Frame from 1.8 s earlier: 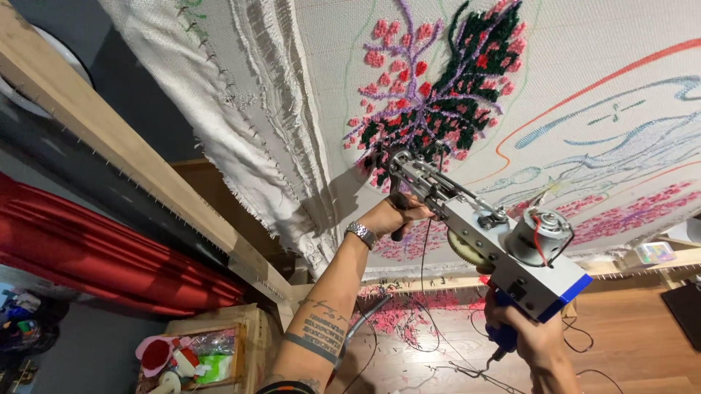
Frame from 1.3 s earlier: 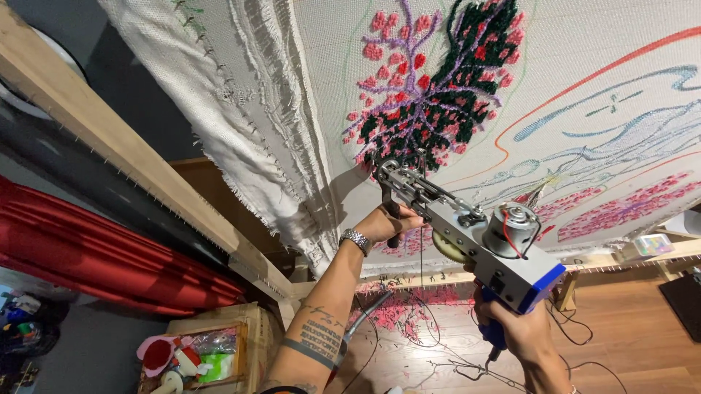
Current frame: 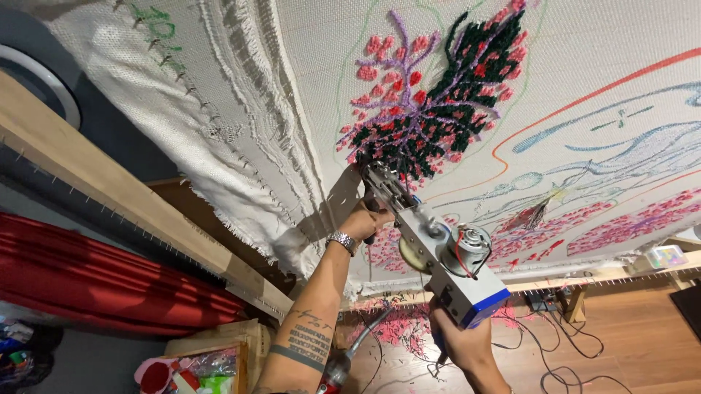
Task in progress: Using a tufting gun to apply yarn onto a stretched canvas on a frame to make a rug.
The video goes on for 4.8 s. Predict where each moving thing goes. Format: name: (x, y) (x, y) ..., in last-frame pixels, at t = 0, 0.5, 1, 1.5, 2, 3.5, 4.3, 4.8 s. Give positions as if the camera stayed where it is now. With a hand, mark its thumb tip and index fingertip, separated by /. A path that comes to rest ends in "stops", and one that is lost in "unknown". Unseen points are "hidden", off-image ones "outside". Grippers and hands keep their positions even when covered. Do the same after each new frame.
silver and blue tufting gun: (436, 247) (447, 245) (492, 254) (488, 257) (470, 251) (441, 246) (487, 253) (501, 262)
left hand: (388, 218)/(377, 214) (399, 215)/(395, 208) (425, 224)/(414, 231) (426, 234)/(419, 238) (418, 228)/(412, 230) (394, 212)/(384, 202) (426, 225)/(414, 232) (435, 231)/(420, 241)
right hand: (434, 311)/(435, 297) (449, 312)/(448, 305) (495, 328)/(484, 292) (492, 331)/(478, 296) (474, 320)/(465, 291) (435, 317)/(437, 304) (495, 329)/(493, 309) (507, 341)/(501, 315)

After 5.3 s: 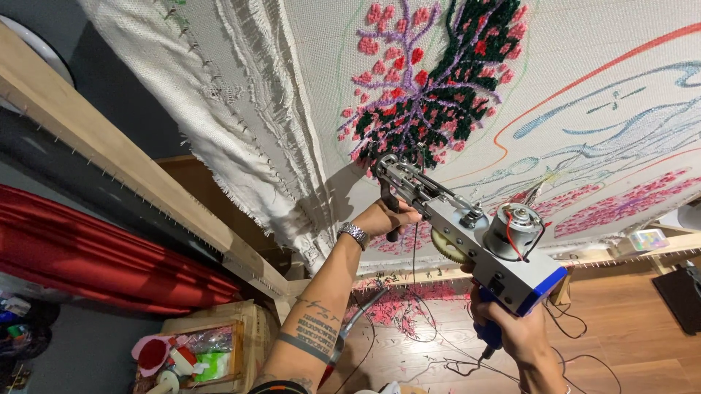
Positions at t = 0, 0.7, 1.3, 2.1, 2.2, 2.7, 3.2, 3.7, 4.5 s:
silver and blue tufting gun: (478, 239) (434, 232) (433, 230) (446, 225) (453, 226) (500, 234) (481, 238) (462, 226) (437, 228)
left hand: (420, 215)/(411, 220) (401, 201)/(397, 205) (390, 196)/(384, 195) (397, 189)/(389, 190) (402, 193)/(393, 194) (430, 204)/(430, 210) (425, 215)/(420, 218) (414, 207)/(411, 210) (388, 197)/(377, 199)
right hand: (482, 309)/(472, 277) (444, 290)/(448, 267) (430, 293)/(434, 279) (444, 290)/(446, 279) (452, 292)/(453, 282) (501, 312)/(498, 287) (489, 310)/(480, 278) (469, 294)/(462, 266) (426, 287)/(419, 267)

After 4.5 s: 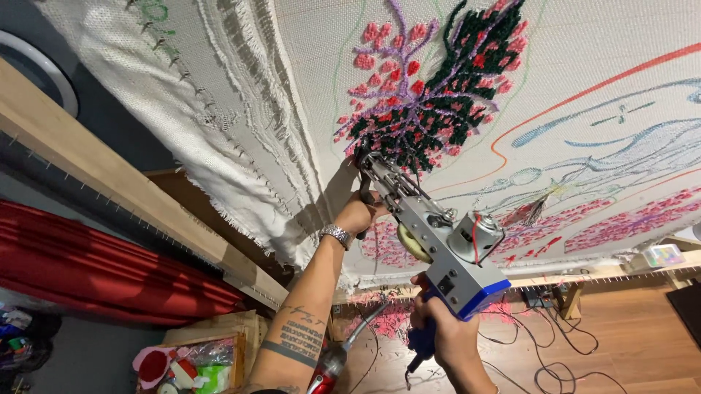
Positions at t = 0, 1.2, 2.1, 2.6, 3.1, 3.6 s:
silver and blue tufting gun: (438, 241) (439, 242) (513, 256) (542, 278) (554, 281) (558, 284)
left hand: (389, 207)/(377, 209) (394, 204)/(385, 196) (442, 220)/(434, 227) (380, 166)/(369, 161) (384, 171)/(382, 168) (382, 184)/(377, 147)
right hand: (425, 303)/(418, 282) (431, 309)/(427, 289) (517, 335)/(503, 300) (548, 363)/(545, 329) (558, 366)/(554, 332) (564, 372)/(557, 334)

